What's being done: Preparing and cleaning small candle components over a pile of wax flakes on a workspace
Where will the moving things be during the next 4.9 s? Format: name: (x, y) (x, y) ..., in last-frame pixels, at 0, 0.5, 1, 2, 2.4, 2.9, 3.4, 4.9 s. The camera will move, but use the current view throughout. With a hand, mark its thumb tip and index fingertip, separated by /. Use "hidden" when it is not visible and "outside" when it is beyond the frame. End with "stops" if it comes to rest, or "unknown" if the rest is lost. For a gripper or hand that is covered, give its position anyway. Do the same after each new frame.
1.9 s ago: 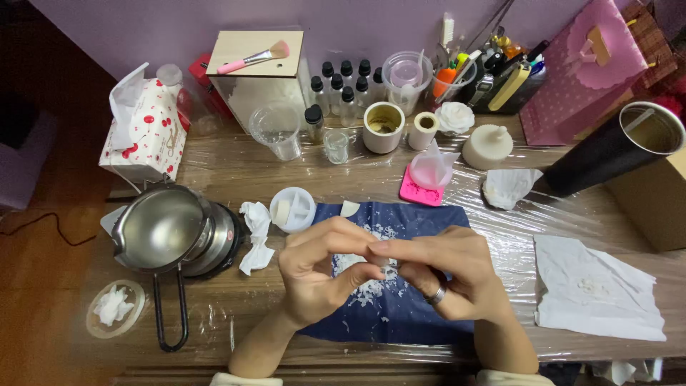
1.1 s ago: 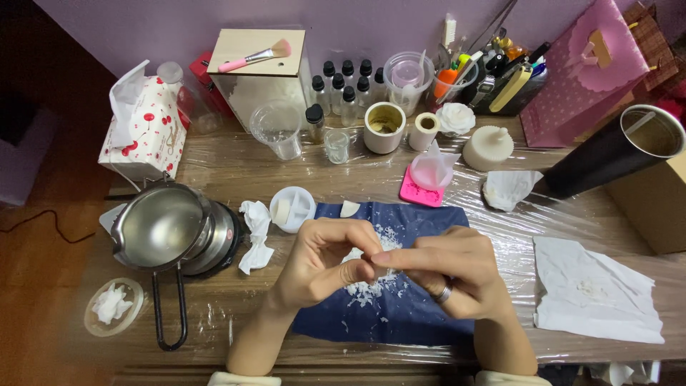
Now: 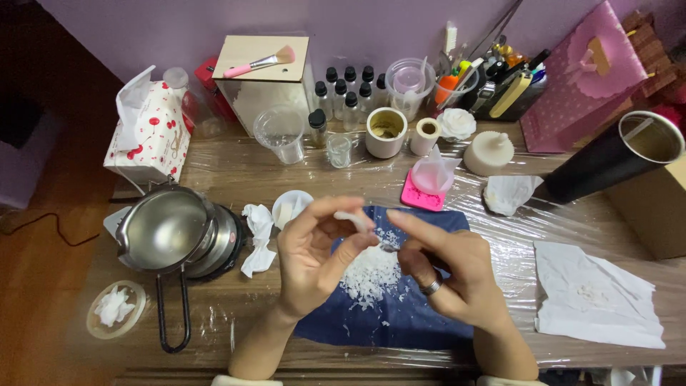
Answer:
curved translucent white wax piece: (353, 220) (375, 247) (379, 254) (380, 262) (383, 255) (381, 252) (380, 253) (378, 262)
thin metal carving tool: (427, 255) (433, 261) (424, 262) (423, 269) (421, 265) (419, 261) (419, 259) (429, 266)
left hand: (372, 238)/(361, 204) (370, 242)/(382, 221) (371, 256)/(381, 234) (369, 255)/(378, 253) (379, 250)/(384, 244) (372, 253)/(374, 251) (376, 251)/(379, 244) (371, 253)/(383, 244)
right hand: (408, 253)/(394, 215) (395, 266)/(382, 222) (398, 268)/(385, 233) (397, 269)/(386, 241) (438, 259)/(395, 229) (399, 259)/(379, 234) (400, 258)/(384, 224) (400, 267)/(382, 233)

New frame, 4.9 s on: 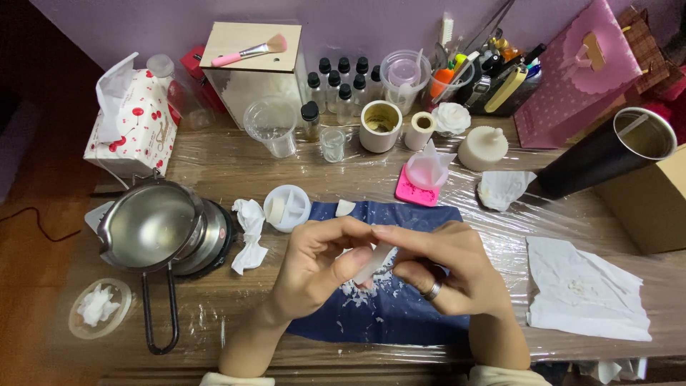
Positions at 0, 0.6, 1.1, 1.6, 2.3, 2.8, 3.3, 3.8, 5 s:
curved translucent white wax piece: (375, 262) (373, 269) (373, 270) (374, 266) (371, 270) (373, 275) (377, 284) (373, 285) (368, 284)
thin metal carving tool: (429, 266) (423, 268) (417, 269) (410, 270) (419, 274) (428, 271) (428, 270) (428, 269) (432, 265)
left hand: (369, 253)/(380, 243) (376, 255)/(384, 255) (378, 256)/(390, 252) (372, 251)/(380, 246) (372, 255)/(384, 239) (378, 259)/(390, 248) (386, 270)/(399, 254) (381, 267)/(391, 266) (383, 268)/(383, 275)
right hand: (398, 267)/(379, 231) (394, 272)/(377, 240) (420, 252)/(383, 238) (391, 275)/(378, 230) (389, 281)/(371, 240) (402, 269)/(377, 250) (422, 256)/(384, 259) (406, 272)/(379, 260) (410, 265)/(375, 258)

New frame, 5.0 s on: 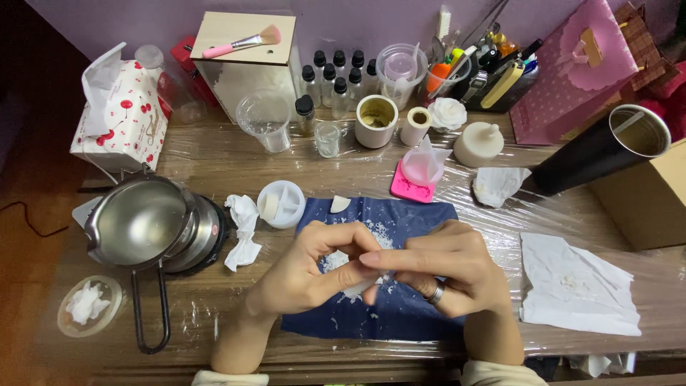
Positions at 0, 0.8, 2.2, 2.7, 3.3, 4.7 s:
curved translucent white wax piece: (362, 284) (364, 276) (369, 275) (374, 259) (376, 243) (377, 238)
left hand: (377, 268)/(378, 275) (378, 262)/(376, 257) (378, 265)/(374, 266) (368, 252)/(373, 245) (370, 238)/(379, 230) (374, 243)/(382, 225)
right hand: (405, 264)/(369, 258) (395, 265)/(368, 252) (410, 263)/(374, 257) (387, 265)/(366, 233) (424, 245)/(384, 225) (430, 237)/(387, 206)

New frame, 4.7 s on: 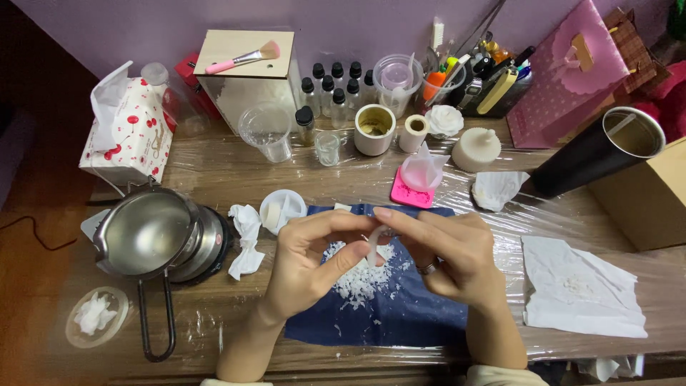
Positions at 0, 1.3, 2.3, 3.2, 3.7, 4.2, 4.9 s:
curved translucent white wax piece: (374, 242) (380, 256) (387, 262) (381, 260) (370, 236) (364, 236) (369, 241)
left hand: (372, 247)/(379, 230) (379, 265)/(382, 256) (389, 277)/(389, 253) (382, 273)/(389, 242) (369, 248)/(384, 217) (357, 243)/(375, 204) (364, 248)/(376, 214)
right hand: (427, 241)/(384, 212) (415, 244)/(384, 221) (411, 248)/(376, 233) (409, 245)/(382, 222) (399, 246)/(397, 254) (404, 244)/(395, 235) (385, 255)/(378, 247)

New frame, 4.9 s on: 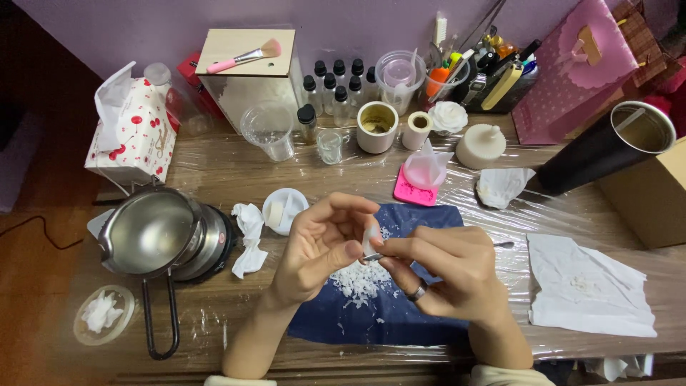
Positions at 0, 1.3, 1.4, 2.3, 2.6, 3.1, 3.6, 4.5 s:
thin metal carving tool: (437, 252) (441, 263) (444, 256) (429, 269) (426, 267) (425, 263) (427, 253) (435, 245)
left hand: (363, 248)/(376, 213) (360, 239)/(373, 217) (362, 239)/(373, 214) (360, 252)/(370, 232) (363, 264)/(367, 229) (361, 252)/(361, 216) (370, 257)/(367, 225) (372, 244)/(374, 220)
right hand: (385, 255)/(378, 246) (396, 284)/(399, 264) (390, 266)/(381, 237) (392, 282)/(384, 216) (387, 284)/(376, 226) (387, 277)/(377, 217) (393, 266)/(382, 213) (394, 247)/(389, 210)

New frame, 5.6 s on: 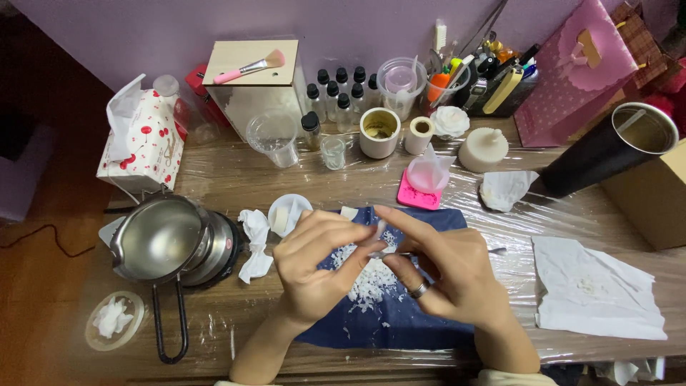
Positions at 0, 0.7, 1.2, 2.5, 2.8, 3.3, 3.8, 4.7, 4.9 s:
curved translucent white wax piece: (378, 232) (386, 236) (385, 232) (387, 245) (392, 249) (395, 249) (388, 247) (383, 241) (381, 240)
left hand: (382, 239)/(372, 231) (373, 247)/(384, 226) (378, 242)/(381, 228) (370, 251)/(381, 236) (377, 254)/(385, 240) (378, 253)/(389, 239) (375, 253)/(380, 240) (375, 247)/(377, 234) (371, 251)/(376, 236)
right hand: (387, 257)/(383, 211) (397, 248)/(389, 212) (395, 254)/(392, 204) (394, 261)/(388, 220) (404, 259)/(395, 230) (408, 255)/(396, 233) (405, 256)/(390, 220) (397, 256)/(388, 214) (391, 259)/(384, 213)

